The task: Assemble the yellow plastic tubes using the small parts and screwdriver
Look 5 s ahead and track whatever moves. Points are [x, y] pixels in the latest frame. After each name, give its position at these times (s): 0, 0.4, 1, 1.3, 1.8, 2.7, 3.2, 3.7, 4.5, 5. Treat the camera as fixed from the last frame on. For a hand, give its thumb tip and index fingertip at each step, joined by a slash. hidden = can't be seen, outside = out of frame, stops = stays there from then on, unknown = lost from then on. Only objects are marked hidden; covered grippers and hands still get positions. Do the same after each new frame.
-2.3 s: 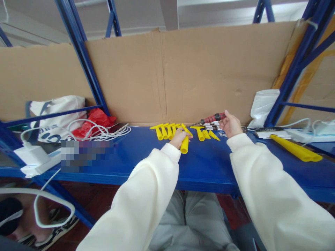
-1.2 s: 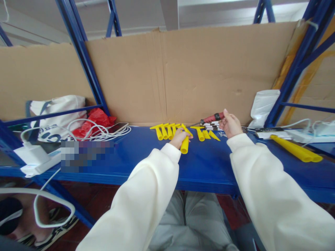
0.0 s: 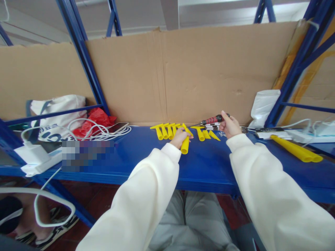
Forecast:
red and black screwdriver: [214, 119] [215, 121] [215, 123] [216, 121] [214, 124] [202, 142] stops
left hand: [189, 135]/[186, 127] [190, 135]/[188, 127] [191, 136]/[188, 126] [191, 135]/[189, 125] [185, 133]/[181, 121] [187, 135]/[188, 125] [188, 136]/[188, 129] [191, 135]/[187, 128] stops
right hand: [219, 108]/[225, 118] [220, 110]/[226, 118] [221, 113]/[227, 120] [226, 112]/[230, 118] [222, 115]/[225, 120] [203, 135]/[209, 144] [203, 137]/[208, 144] [216, 131]/[218, 134] [232, 131]/[233, 130] unknown

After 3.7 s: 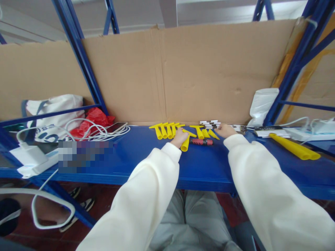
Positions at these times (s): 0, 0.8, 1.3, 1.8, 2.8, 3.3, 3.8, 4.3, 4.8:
yellow T-shaped plastic tube: [186, 142] [186, 141] [186, 140] [184, 135] [182, 130] [187, 133] [193, 136] [199, 139] [205, 144]
black and white packaging card: [238, 128] [238, 128] [236, 122] [233, 116] [205, 121] [200, 127] [193, 131] [194, 130] [195, 128]
left hand: [190, 134]/[187, 127] [192, 134]/[186, 127] [190, 135]/[185, 126] [185, 127]/[185, 122] [177, 121]/[173, 119] unknown
right hand: [215, 130]/[217, 132] [231, 130]/[232, 129] unknown

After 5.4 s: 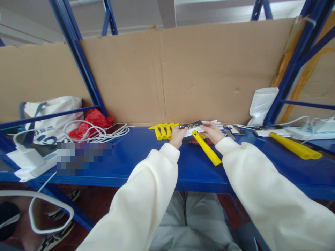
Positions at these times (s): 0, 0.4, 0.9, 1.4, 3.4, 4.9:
yellow T-shaped plastic tube: [205, 146] [199, 142] [203, 146] [228, 133] hidden [290, 140]
black and white packaging card: [192, 128] [186, 128] [188, 129] [212, 112] hidden [267, 128]
left hand: [188, 128]/[187, 126] [181, 126]/[173, 121] [181, 127]/[172, 120] [181, 119]/[173, 119] [189, 128]/[186, 126] [190, 132]/[191, 131]
right hand: [199, 126]/[203, 123] [193, 135]/[199, 125] [194, 141]/[187, 136] [215, 125]/[210, 121] unknown

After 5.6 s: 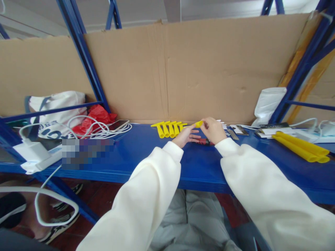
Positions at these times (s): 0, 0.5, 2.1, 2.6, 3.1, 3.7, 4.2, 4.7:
yellow T-shaped plastic tube: [199, 125] [190, 128] [188, 135] [188, 135] [188, 135] [190, 135] stops
flat metal blade: [233, 135] [233, 135] [233, 135] [233, 135] [233, 135] [202, 127] stops
left hand: [195, 125]/[199, 127] [193, 128]/[194, 126] [195, 133]/[194, 132] [195, 133]/[194, 132] [195, 134]/[193, 132] [197, 134]/[196, 132] [197, 133]/[197, 131] [197, 133]/[196, 129]

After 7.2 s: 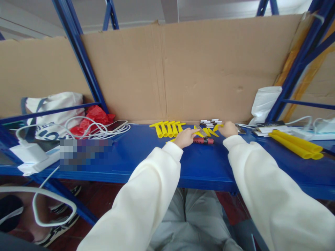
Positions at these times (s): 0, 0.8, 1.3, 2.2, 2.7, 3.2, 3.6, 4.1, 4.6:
small yellow plastic plate: [216, 128] [214, 125] [204, 128] [202, 130] [202, 130] [201, 130] [201, 131] [204, 134] [205, 135]
right hand: [220, 127]/[220, 127] [213, 125]/[213, 123] [202, 126]/[202, 126] [199, 127]/[201, 128] [223, 126]/[219, 126] [224, 134]/[220, 134] [223, 133]/[222, 135] [205, 126]/[204, 128] [202, 128]/[203, 129]

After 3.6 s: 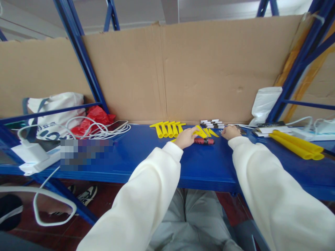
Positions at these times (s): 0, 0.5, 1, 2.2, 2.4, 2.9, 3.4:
right hand: [224, 134]/[222, 135] [205, 127]/[204, 128] [202, 128]/[203, 130] [202, 127]/[205, 125] [201, 129]/[203, 129] [201, 129]/[202, 130] [208, 124]/[208, 127]

